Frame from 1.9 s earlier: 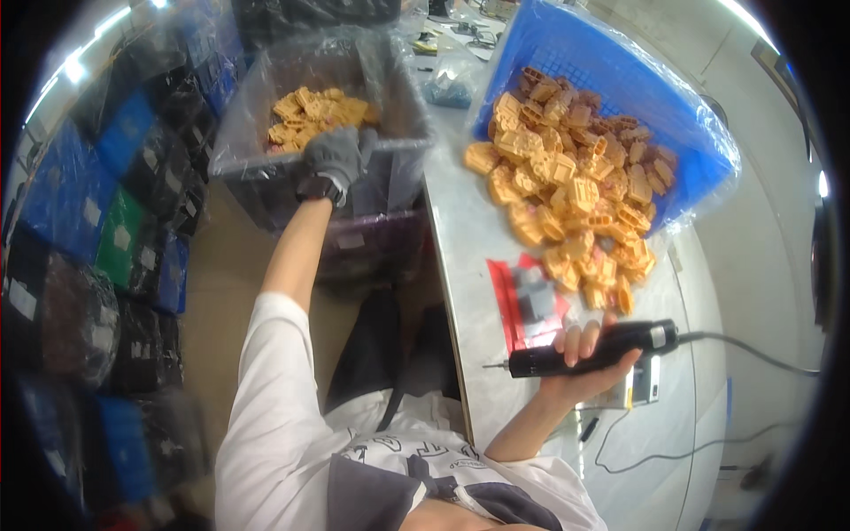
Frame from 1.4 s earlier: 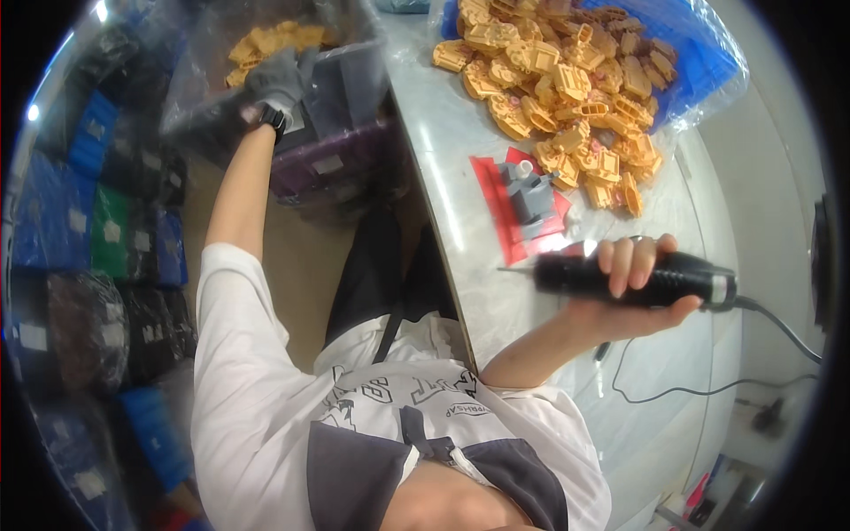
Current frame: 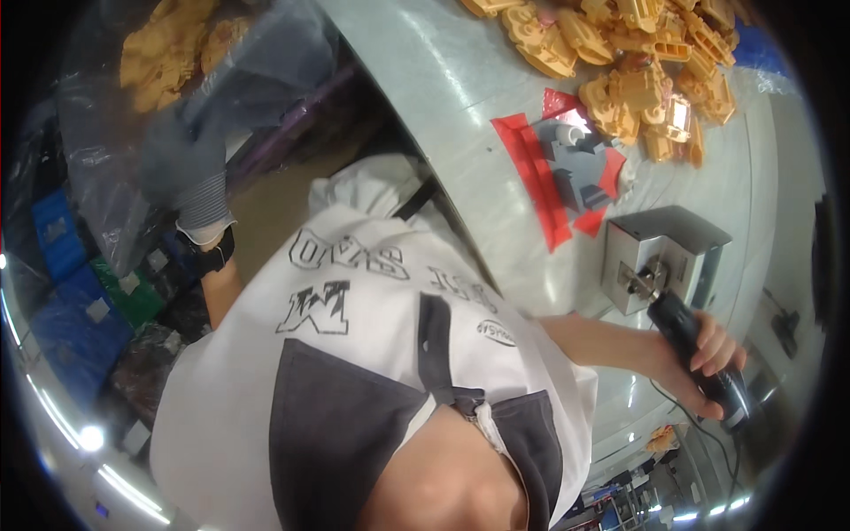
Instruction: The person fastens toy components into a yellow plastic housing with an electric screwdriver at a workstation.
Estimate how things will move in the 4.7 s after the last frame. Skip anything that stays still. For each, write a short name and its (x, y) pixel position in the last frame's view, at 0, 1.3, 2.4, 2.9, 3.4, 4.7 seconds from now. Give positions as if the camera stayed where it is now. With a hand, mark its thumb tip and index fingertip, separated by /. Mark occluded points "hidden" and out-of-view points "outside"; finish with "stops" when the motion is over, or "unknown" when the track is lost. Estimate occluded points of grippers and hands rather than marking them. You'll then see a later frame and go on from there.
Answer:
black electric screwdriver: (697, 356) (637, 439) (631, 386) (687, 354) (673, 316) (680, 381)
gray bin with clear plastic liner: (179, 93) outside stops
yellow plastic housing: hidden (568, 85) (598, 177) (609, 183) (610, 172) (599, 175)
left hand: (210, 111)/(184, 109) (551, 61)/(561, 48) (595, 195)/(623, 175) (590, 202)/(635, 179) (601, 164)/(625, 153) (570, 139)/(608, 152)
right hand: (712, 421)/(734, 372) (622, 511)/(676, 461) (638, 445)/(671, 393) (709, 377)/(709, 351) (671, 393)/(718, 309) (703, 403)/(709, 373)

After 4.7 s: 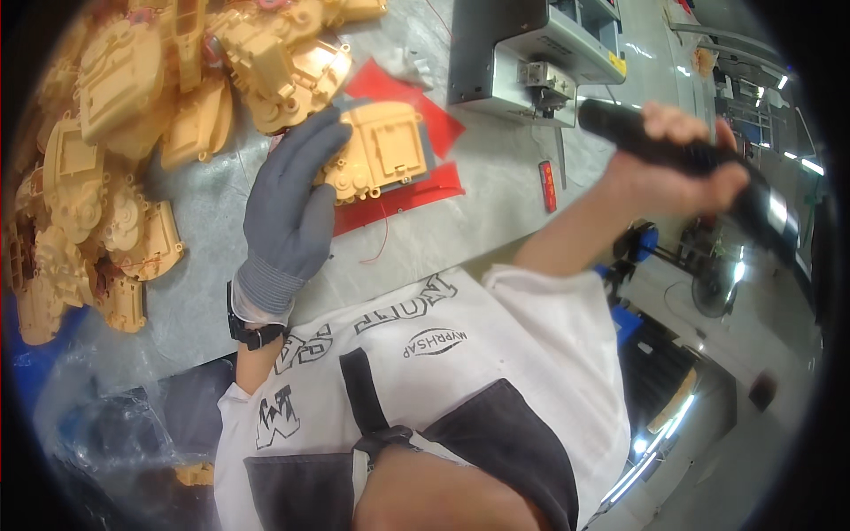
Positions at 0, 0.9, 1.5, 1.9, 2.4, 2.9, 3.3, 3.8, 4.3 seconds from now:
black electric screwdriver: (691, 166) (485, 227) (544, 175) (665, 124) (581, 136) (471, 40) (471, 44) (698, 186) (695, 207)
yellow plastic housing: (372, 150) (361, 151) (363, 149) (369, 150) (369, 147) (363, 154) (363, 150) (141, 488) hidden
left hand: (317, 189)/(341, 131) (322, 195)/(326, 131) (332, 199)/(322, 135) (324, 196)/(316, 140) (317, 188)/(319, 136) (314, 190)/(319, 135) (338, 181)/(320, 119) (136, 417)/(134, 441) outside
right hand: (738, 175)/(711, 112) (523, 341)/(472, 127) (619, 266)/(536, 104) (708, 128)/(671, 75) (675, 258)/(591, 30) (593, 89)/outside (513, 104)/outside (752, 252)/(746, 157) (731, 253)/(731, 170)

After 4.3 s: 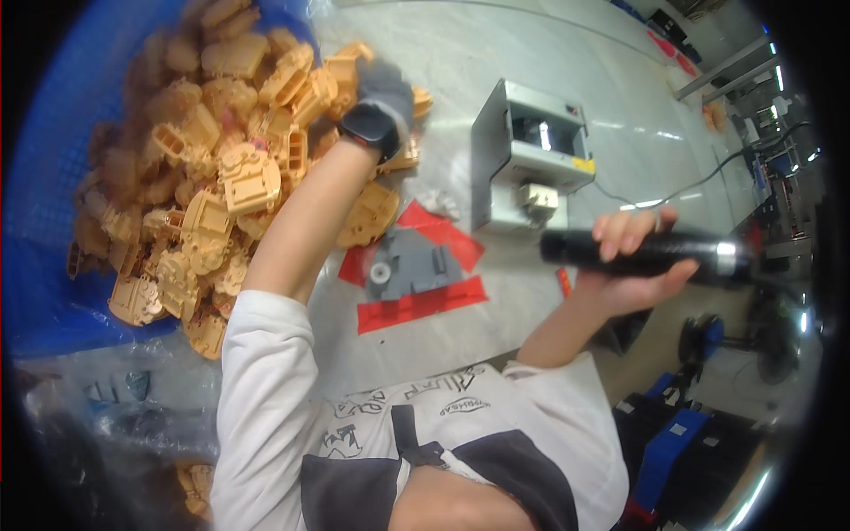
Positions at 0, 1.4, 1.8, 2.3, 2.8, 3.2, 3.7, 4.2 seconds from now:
black electric screwdriver: (645, 254) (620, 275) (630, 279) (642, 245) (595, 259) (509, 274) (478, 267) (456, 284)
yellow plastic housing: hidden (342, 279) (409, 259) (416, 259) (416, 259) (409, 260) stops
left hand: (403, 100)/(399, 76) (347, 300)/(341, 251) (418, 294)/(418, 230) (424, 292)/(429, 236) (424, 296)/(416, 244) (403, 284)/(397, 246) (393, 280)/(392, 246) (393, 279)/(392, 245)
right hand: (696, 277)/(669, 205) (678, 288)/(645, 237) (685, 289)/(654, 243) (698, 262)/(667, 204) (643, 273)/(611, 214) (549, 331)/(509, 224) (511, 324)/(475, 224) (488, 355)/(445, 242)

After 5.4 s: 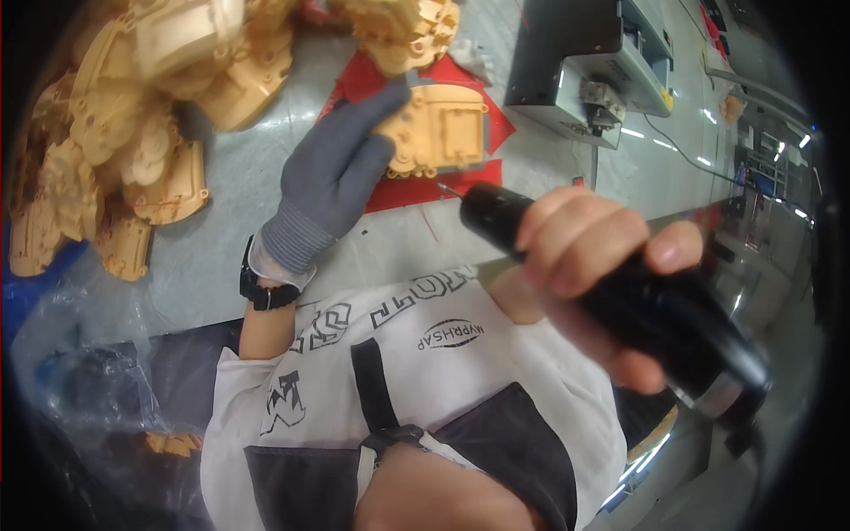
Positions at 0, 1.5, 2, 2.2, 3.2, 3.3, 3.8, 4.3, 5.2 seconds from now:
black electric screwdriver: (622, 289) (687, 202) (629, 102) (600, 60) (710, 254) (701, 248) (686, 274) (655, 231) outside
yellow plastic housing: (432, 130) (440, 128) (425, 129) (411, 123) hidden hidden hidden hidden hidden
right hand: (650, 401)/(694, 248) (728, 240)/(713, 164) (707, 181)/(631, 8) (677, 102)/outside (746, 322)/(757, 250) (735, 303)/(740, 235) (714, 310)/(717, 254) (694, 263)/(685, 184) outside

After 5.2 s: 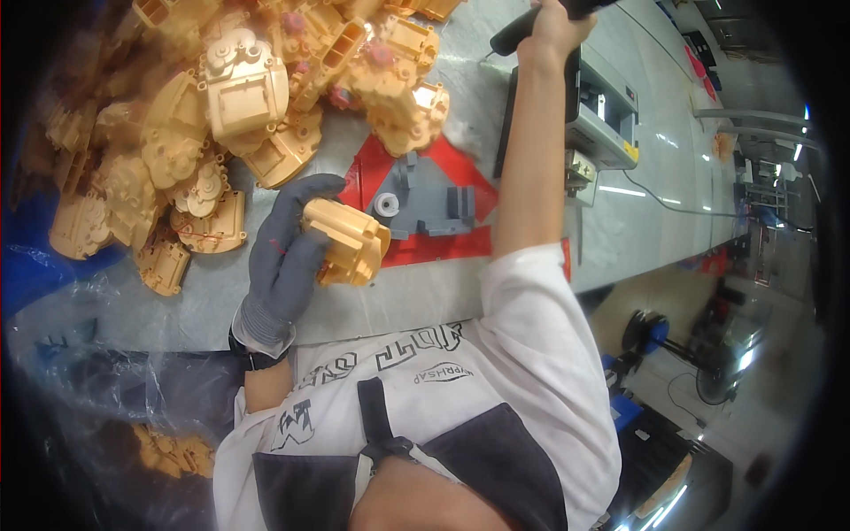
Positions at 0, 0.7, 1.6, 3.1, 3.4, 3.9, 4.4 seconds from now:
black electric screwdriver: (551, 16) (545, 284) (596, 223) (644, 246) (645, 247) (642, 251) (638, 243)
yellow plastic housing: (345, 242) (357, 198) (428, 198) stops
left hand: (313, 238)/(328, 186) (330, 187)/(344, 138) (418, 229)/(446, 154) (466, 153)/(443, 149) (455, 153)/(439, 148) (447, 194)/(436, 156) (449, 179)/(447, 145)
right hand: outside (536, 287)/(561, 243) (621, 223)/(640, 199) (676, 256)/(697, 219) (679, 261)/(690, 226) (673, 259)/(685, 232) (670, 248)/(683, 218)

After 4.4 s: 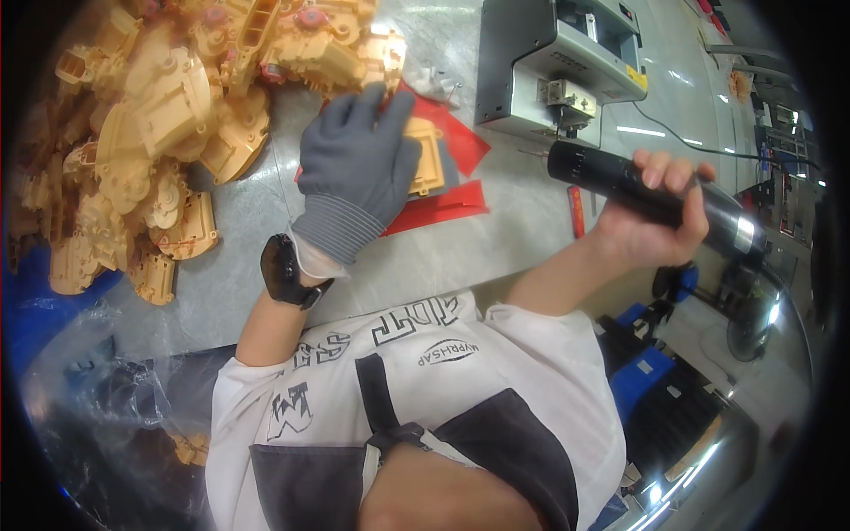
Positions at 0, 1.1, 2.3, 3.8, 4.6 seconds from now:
black electric screwdriver: (656, 196) (628, 212) (616, 237) (621, 207) (590, 190)
yellow plastic housing: (398, 157) (385, 172) (385, 172) (379, 156) (376, 160)
left hand: (412, 139)/(405, 99) (446, 8)/outside (431, 124)/(433, 113) (478, 170)/(452, 144) (466, 184)/(458, 158)
right hand: (696, 203)/(710, 165) (616, 191)/(659, 187) (591, 207)/(644, 201) (639, 209)/(653, 171) (592, 184)/(616, 147)

